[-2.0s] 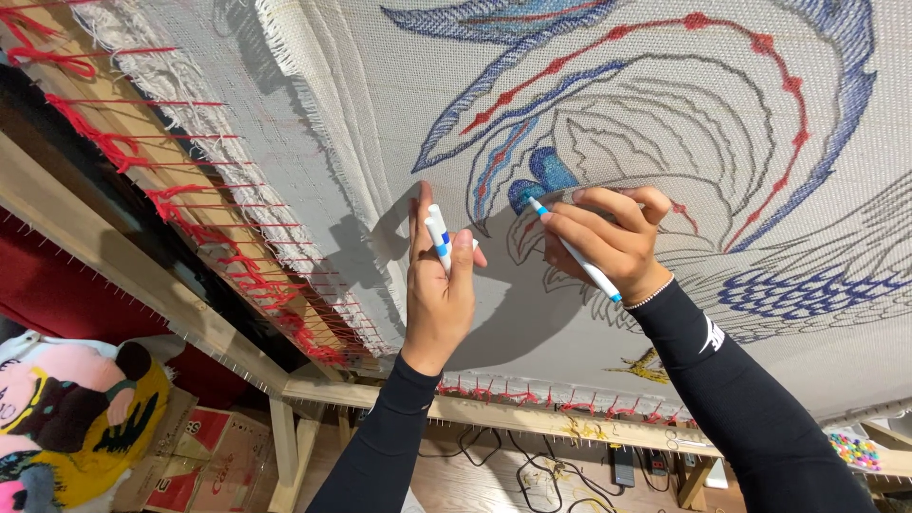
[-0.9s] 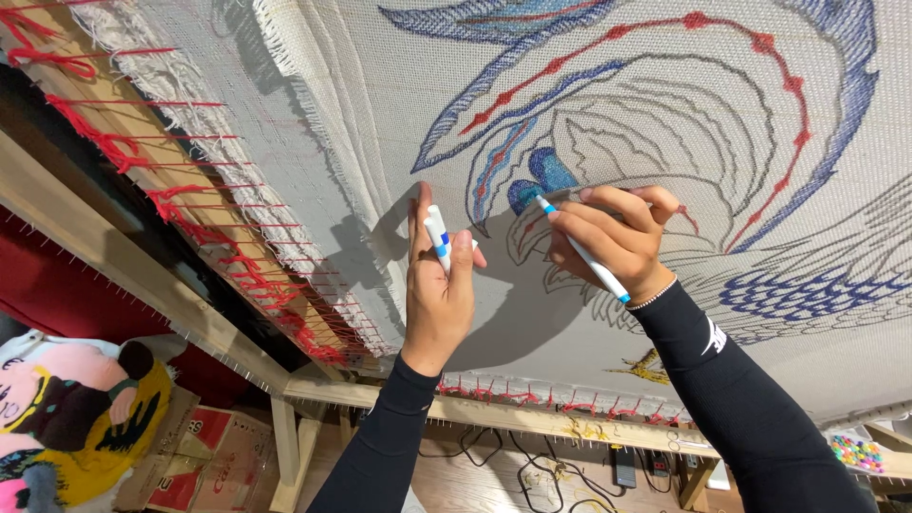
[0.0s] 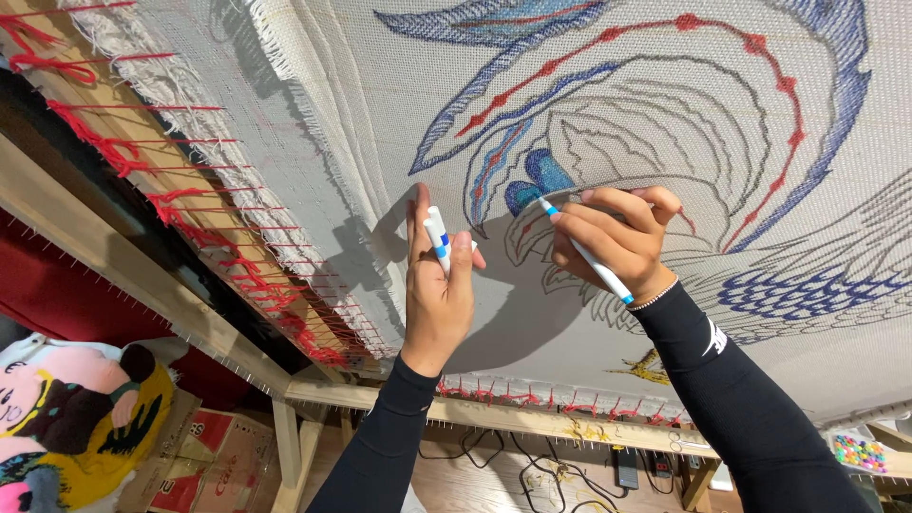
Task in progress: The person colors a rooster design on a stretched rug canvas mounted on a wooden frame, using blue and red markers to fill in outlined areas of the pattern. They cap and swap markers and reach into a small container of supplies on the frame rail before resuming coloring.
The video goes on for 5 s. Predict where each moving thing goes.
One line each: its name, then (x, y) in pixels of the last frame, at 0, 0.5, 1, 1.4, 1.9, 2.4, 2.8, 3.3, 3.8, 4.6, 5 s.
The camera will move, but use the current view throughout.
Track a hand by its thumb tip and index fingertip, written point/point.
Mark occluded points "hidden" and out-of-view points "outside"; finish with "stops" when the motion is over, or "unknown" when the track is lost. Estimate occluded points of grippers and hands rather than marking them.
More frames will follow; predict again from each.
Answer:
left hand: (467, 236)/(419, 188) (465, 239)/(421, 190) (467, 244)/(443, 205) (468, 242)/(432, 198) (470, 242)/(424, 196) stops
right hand: (549, 238)/(559, 218) (557, 242)/(568, 220) (564, 244)/(576, 221) (564, 241)/(577, 222) (567, 233)/(574, 219) (575, 223)/(573, 217) (574, 223)/(572, 216) (573, 217)/(573, 212) (572, 212)/(571, 208) stops

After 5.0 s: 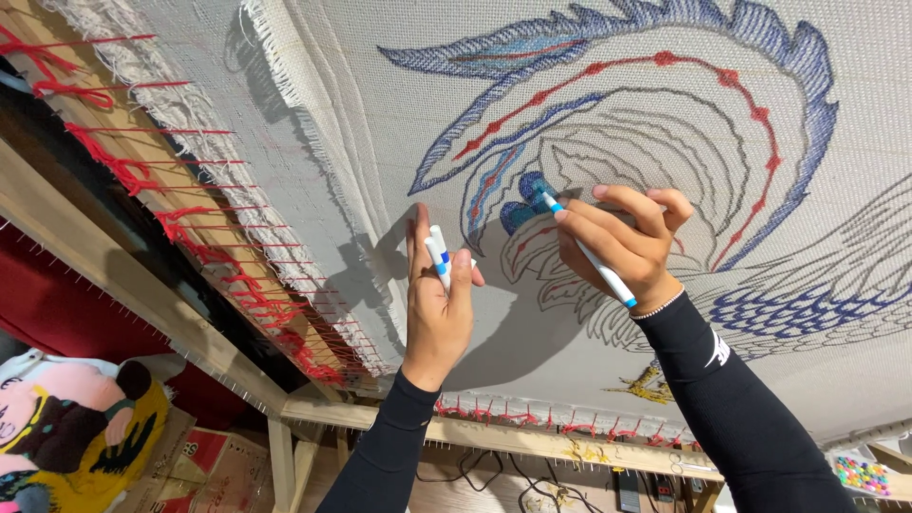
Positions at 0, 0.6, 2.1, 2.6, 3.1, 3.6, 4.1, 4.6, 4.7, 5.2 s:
white marker with light blue band: (590, 252) (585, 246) (597, 247) (603, 249) (595, 248) (613, 316) (608, 306) (612, 280) (607, 276) (599, 286)
bunch of white markers with blue bands: (443, 264) (437, 260) (438, 257) (437, 257) (439, 256) (439, 263) (426, 266) (478, 278) (479, 278) (488, 284)
left hand: (466, 254)/(419, 206) (462, 251)/(413, 204) (461, 250)/(414, 202) (462, 249)/(415, 201) (463, 250)/(418, 205) (463, 256)/(441, 218) (445, 257)/(438, 227) (504, 285)/(526, 296) (504, 285)/(527, 300) (514, 291)/(532, 311)
right hand: (567, 221)/(564, 215) (559, 216)/(555, 210) (569, 219)/(566, 213) (574, 220)/(574, 215) (570, 218)/(566, 215) (584, 284)/(582, 278) (574, 279)/(581, 270) (573, 279)/(574, 269) (573, 279)/(572, 268) (566, 297)/(561, 287)

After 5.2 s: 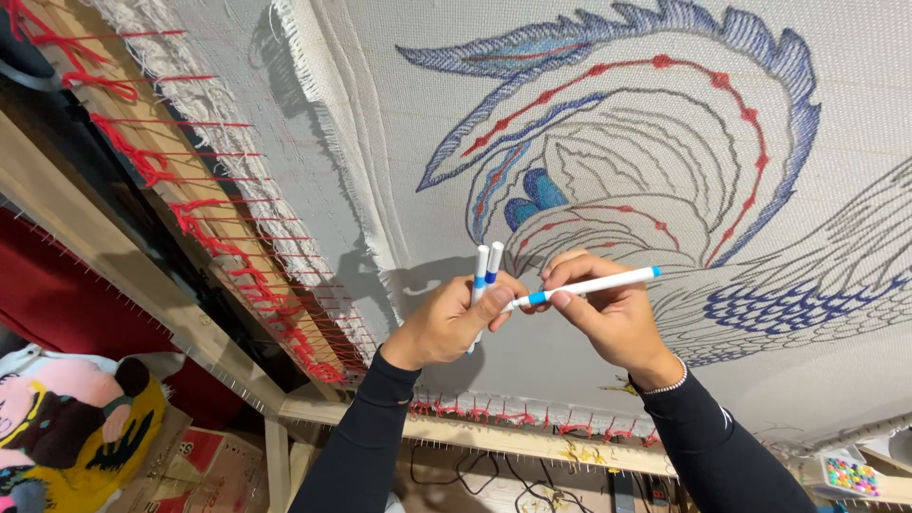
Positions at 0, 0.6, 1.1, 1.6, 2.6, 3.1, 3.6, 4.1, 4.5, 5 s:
white marker with light blue band: (587, 286) (589, 292) (594, 294) (608, 293) (545, 324) (543, 320) (575, 322) (534, 360) (580, 411) (678, 460)
bunch of white markers with blue bands: (483, 285) (514, 298) (518, 293) (536, 295) (484, 310) (512, 335) (516, 349) (522, 365) (569, 417) (656, 464)
left hand: (508, 291)/(524, 311) (536, 308)/(525, 323) (539, 305)/(538, 338) (553, 309)/(533, 327) (491, 284)/(530, 281) (525, 311)/(562, 307) (532, 327)/(569, 321) (536, 348)/(568, 370) (594, 416)/(602, 436) (676, 475)/(689, 470)
right hand: (557, 297)/(552, 287) (555, 311)/(548, 301) (561, 310)/(552, 305) (570, 308)/(560, 308) (559, 362)/(545, 372) (565, 364)/(563, 393) (589, 374)/(579, 402) (558, 400)/(542, 376) (584, 454)/(555, 456) (680, 512)/outside

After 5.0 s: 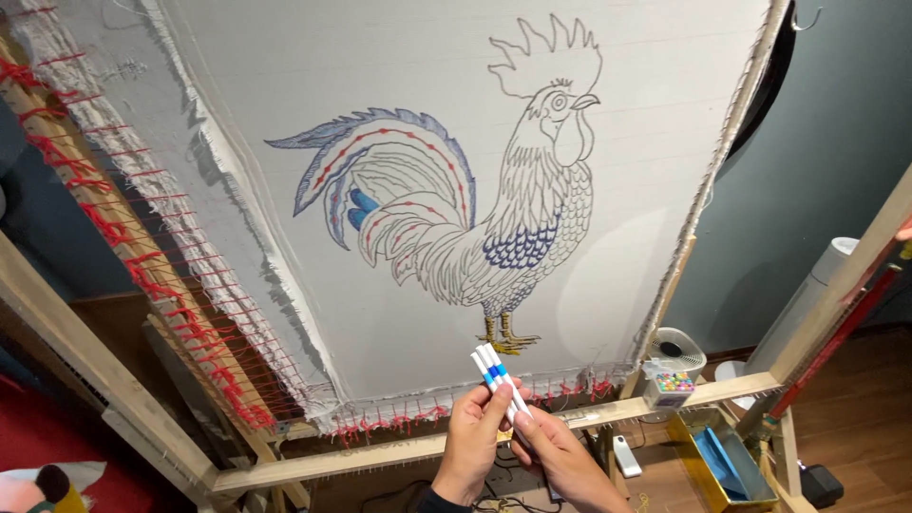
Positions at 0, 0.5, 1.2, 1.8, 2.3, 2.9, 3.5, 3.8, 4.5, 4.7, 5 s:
white marker with light blue band: (509, 382) (586, 362) (587, 328) (558, 325) (480, 349) (442, 345) (433, 337) stops
bunch of white markers with blue bands: (496, 389) (575, 363) (585, 330) (556, 331) (481, 359) (441, 356) (431, 346) stops
left hand: (505, 388)/(519, 387) (588, 364)/(596, 368) (585, 321)/(601, 331) (572, 324)/(573, 325) (487, 348)/(479, 342) (433, 347)/(434, 345) (425, 339)/(423, 336) stops
right hand: (519, 417)/(507, 438) (585, 402)/(581, 419) (601, 356)/(587, 379) (584, 339)/(561, 350) (505, 351)/(491, 355) (466, 348)/(452, 339) (455, 339)/(442, 329) stops

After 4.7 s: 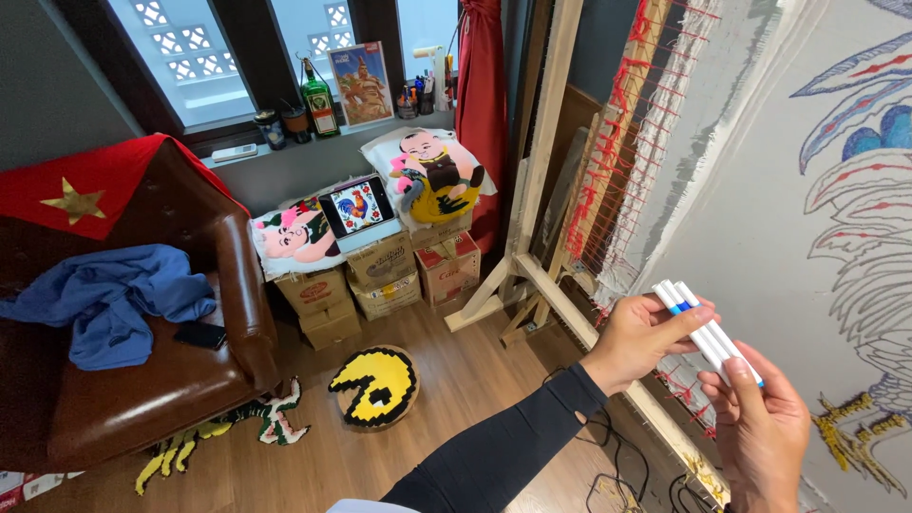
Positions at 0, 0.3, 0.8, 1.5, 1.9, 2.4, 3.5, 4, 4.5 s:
white marker with light blue band: (720, 333) (723, 335) (760, 364) (766, 375) (774, 369) (794, 407) (808, 366) (768, 314) (747, 274)
bunch of white markers with blue bands: (701, 332) (704, 331) (738, 356) (742, 367) (754, 362) (795, 401) (796, 365) (762, 313) (738, 277)
left hand: (698, 314)/(710, 308) (701, 315)/(711, 310) (712, 343)/(726, 333) (736, 343)/(754, 342) (758, 350)/(774, 341) (795, 389)/(820, 388) (810, 341)/(827, 362) (777, 294)/(780, 315) (774, 270)/(772, 276)
right hand: (741, 365)/(738, 346) (743, 367)/(741, 346) (778, 405)/(784, 381) (783, 416)/(781, 393) (794, 410)/(787, 387) (808, 458)/(803, 427) (806, 448)/(780, 428) (830, 400)/(803, 389) (825, 340)/(799, 338)

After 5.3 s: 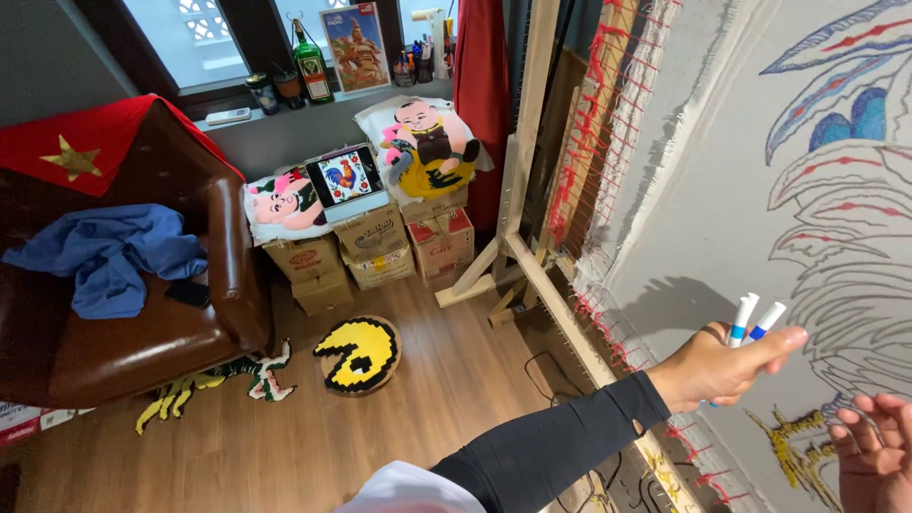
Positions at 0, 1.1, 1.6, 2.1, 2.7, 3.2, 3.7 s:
white marker with light blue band: (732, 342) (739, 337) (747, 352) (798, 400) outside outside outside
bunch of white markers with blue bands: (742, 343) (738, 338) (743, 353) (803, 401) outside outside outside
left hand: (798, 334)/(767, 368) (797, 336)/(742, 366) (797, 329)/(744, 366) (857, 380)/(830, 436) outside outside outside
right hand: (907, 438)/(880, 420) (900, 448)/(891, 465) outside/(911, 505) outside outside outside outside

